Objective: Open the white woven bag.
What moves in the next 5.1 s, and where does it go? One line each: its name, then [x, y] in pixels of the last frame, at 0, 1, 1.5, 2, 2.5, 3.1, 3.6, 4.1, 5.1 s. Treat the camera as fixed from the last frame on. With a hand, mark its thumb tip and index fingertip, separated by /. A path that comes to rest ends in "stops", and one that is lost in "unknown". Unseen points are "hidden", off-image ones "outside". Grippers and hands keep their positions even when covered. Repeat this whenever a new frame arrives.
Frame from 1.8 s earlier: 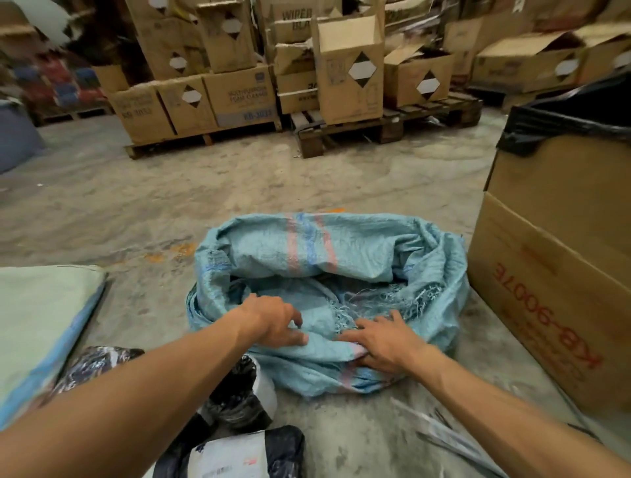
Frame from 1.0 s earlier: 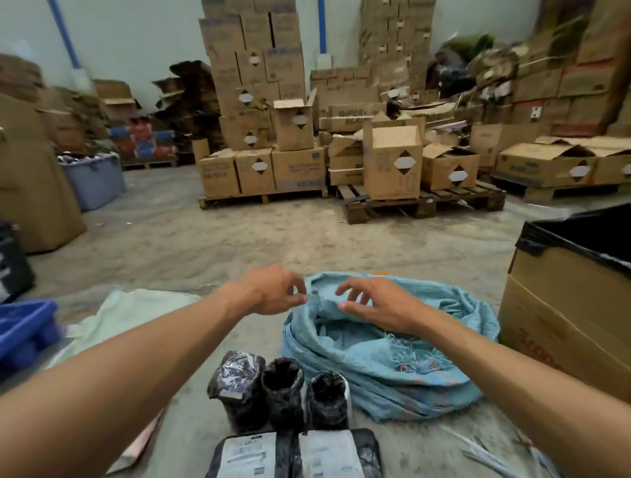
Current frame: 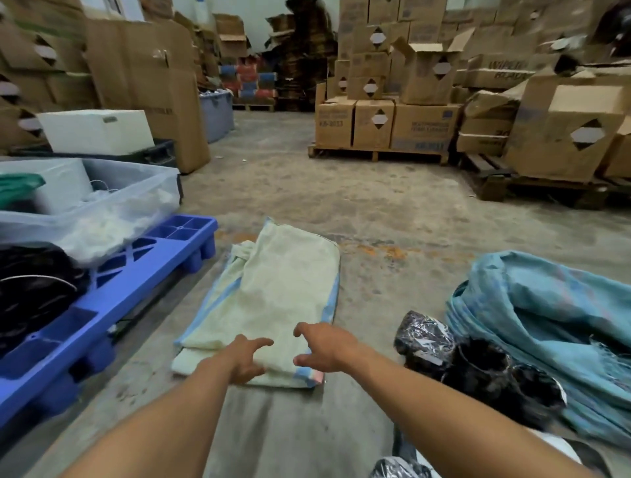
white woven bag with blue and red stripes: [271, 301] [269, 320] [287, 318] [291, 299] [282, 314] [242, 242] [226, 173] [223, 180] [267, 235]
left hand: [265, 368]/[270, 340] [245, 292]/[250, 288] [284, 299]/[300, 306] [253, 264]/[259, 257] [218, 223]/[229, 238] [195, 1]/[204, 0] outside outside [233, 86]/[222, 87]
right hand: [293, 357]/[297, 330] [300, 332]/[295, 328] [329, 269]/[319, 263] [320, 220]/[322, 211] [310, 191]/[307, 195] [246, 161]/[247, 160] [289, 48]/[298, 63] [348, 46]/[335, 37] [393, 133]/[380, 127]

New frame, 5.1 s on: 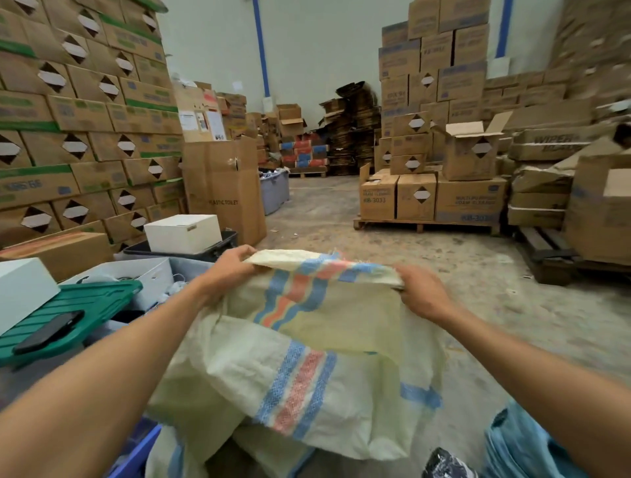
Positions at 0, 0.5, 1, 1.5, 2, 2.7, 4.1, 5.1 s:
white woven bag with blue and red stripes: [301, 355] [337, 372] [341, 381] [319, 371] [341, 372] [373, 375] [330, 326] [338, 332]
left hand: [272, 267]/[264, 267] [234, 291]/[233, 298] [258, 294]/[256, 305] [216, 261]/[206, 262] [253, 268]/[249, 281] [280, 285]/[276, 280] [257, 275]/[247, 275] [252, 272]/[260, 274]
right hand: [402, 290]/[391, 283] [407, 316]/[410, 286] [435, 282]/[429, 293] [408, 357]/[395, 312] [445, 292]/[435, 296] [471, 328]/[468, 300] [455, 273]/[458, 264] [464, 304]/[458, 303]

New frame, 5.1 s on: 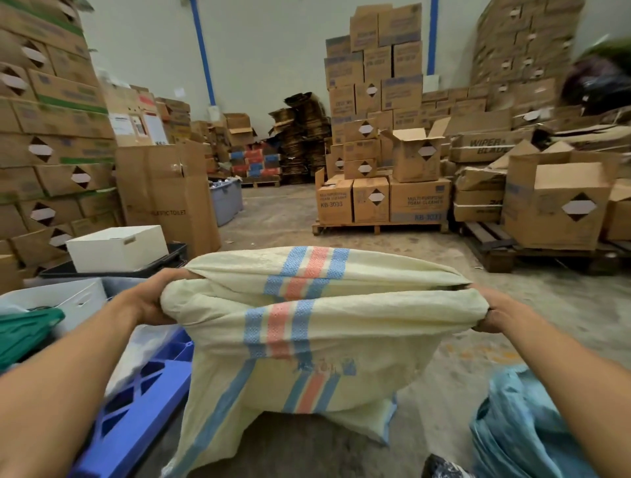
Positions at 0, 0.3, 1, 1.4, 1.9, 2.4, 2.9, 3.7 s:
white woven bag with blue and red stripes: [315, 340] [304, 338] [320, 358] [315, 362] [325, 378] [318, 367] [317, 363] [310, 358]
left hand: [207, 279]/[217, 281] [173, 232]/[206, 232] [240, 259]/[226, 273] [214, 267]/[195, 271] [195, 288]/[212, 283] [144, 242]/[169, 246] [210, 275]/[188, 255] [213, 257]/[216, 278]
right hand: [444, 293]/[438, 294] [454, 300]/[452, 303] [430, 319]/[417, 285] [458, 301]/[455, 306] [494, 308]/[465, 315] [486, 319]/[485, 319] [437, 300]/[421, 288] [458, 283]/[451, 283]

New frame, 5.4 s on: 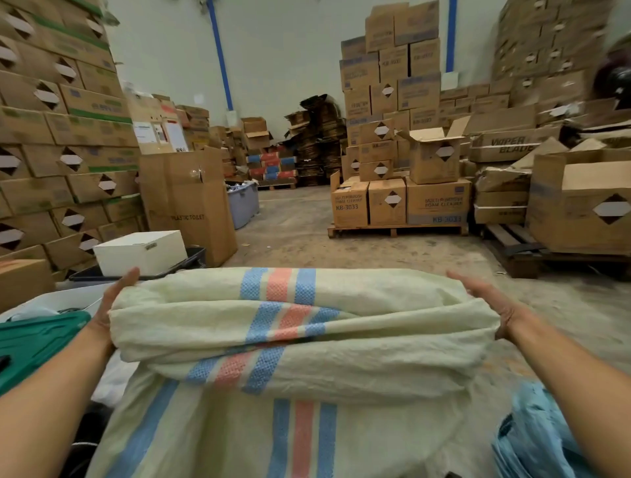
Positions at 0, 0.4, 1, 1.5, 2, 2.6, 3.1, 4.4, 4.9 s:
white woven bag with blue and red stripes: hidden [310, 371] [327, 376] [301, 378] [296, 352] [316, 368] [306, 389] [295, 396] [307, 366]

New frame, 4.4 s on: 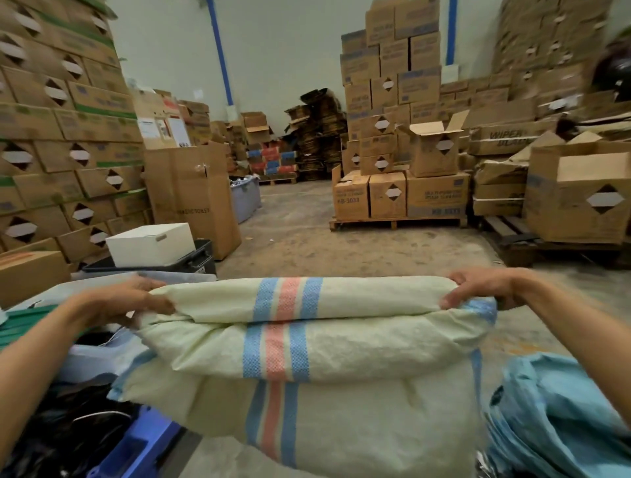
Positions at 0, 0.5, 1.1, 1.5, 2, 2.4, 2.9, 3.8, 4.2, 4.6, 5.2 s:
white woven bag with blue and red stripes: [311, 360] [319, 337] [317, 256] [338, 388] [310, 416] [310, 427] [308, 454] [292, 454] [294, 474] [299, 473] [305, 475]
left hand: [174, 316]/[180, 303] [239, 286]/[219, 294] [227, 262]/[214, 257] [256, 397]/[250, 396] [239, 374]/[231, 401] [240, 372]/[247, 393] [247, 390]/[228, 392] [225, 383]/[210, 398] [227, 425]/[222, 435] [232, 420]/[229, 430] [223, 408]/[218, 401]
right hand: [442, 311]/[436, 299] [396, 258]/[396, 256] [401, 222]/[414, 206] [429, 332]/[422, 331] [332, 427]/[340, 408] [297, 448]/[308, 442] [314, 413]/[325, 458] outside/[308, 471] [341, 444]/[337, 410] [340, 466]/[323, 432] [341, 447]/[339, 435]

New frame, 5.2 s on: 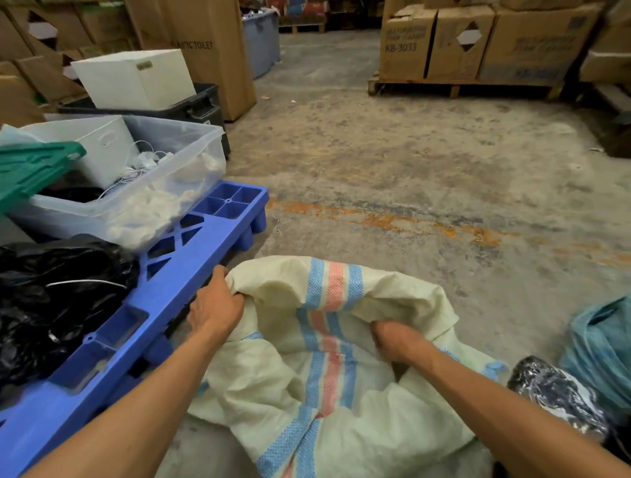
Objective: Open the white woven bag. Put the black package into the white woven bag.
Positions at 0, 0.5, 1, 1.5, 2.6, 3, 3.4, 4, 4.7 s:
white woven bag with blue and red stripes: [335, 370] [343, 364] [349, 369] [354, 362] [356, 369] [346, 356] [350, 349] [361, 364] [376, 390]
left hand: [236, 291]/[229, 282] [257, 292]/[243, 287] [293, 317]/[269, 296] [287, 309]/[278, 286] [292, 308]/[289, 264] [299, 374]/[289, 340] [317, 325]/[287, 310] [398, 366]/[400, 361] outside
right hand: [377, 343]/[375, 329] [380, 334]/[376, 305] [349, 367]/[345, 349] [302, 368]/[291, 364] [404, 372]/[385, 338] [446, 370]/[413, 314] [444, 354]/[405, 300] [486, 322]/[462, 297] outside

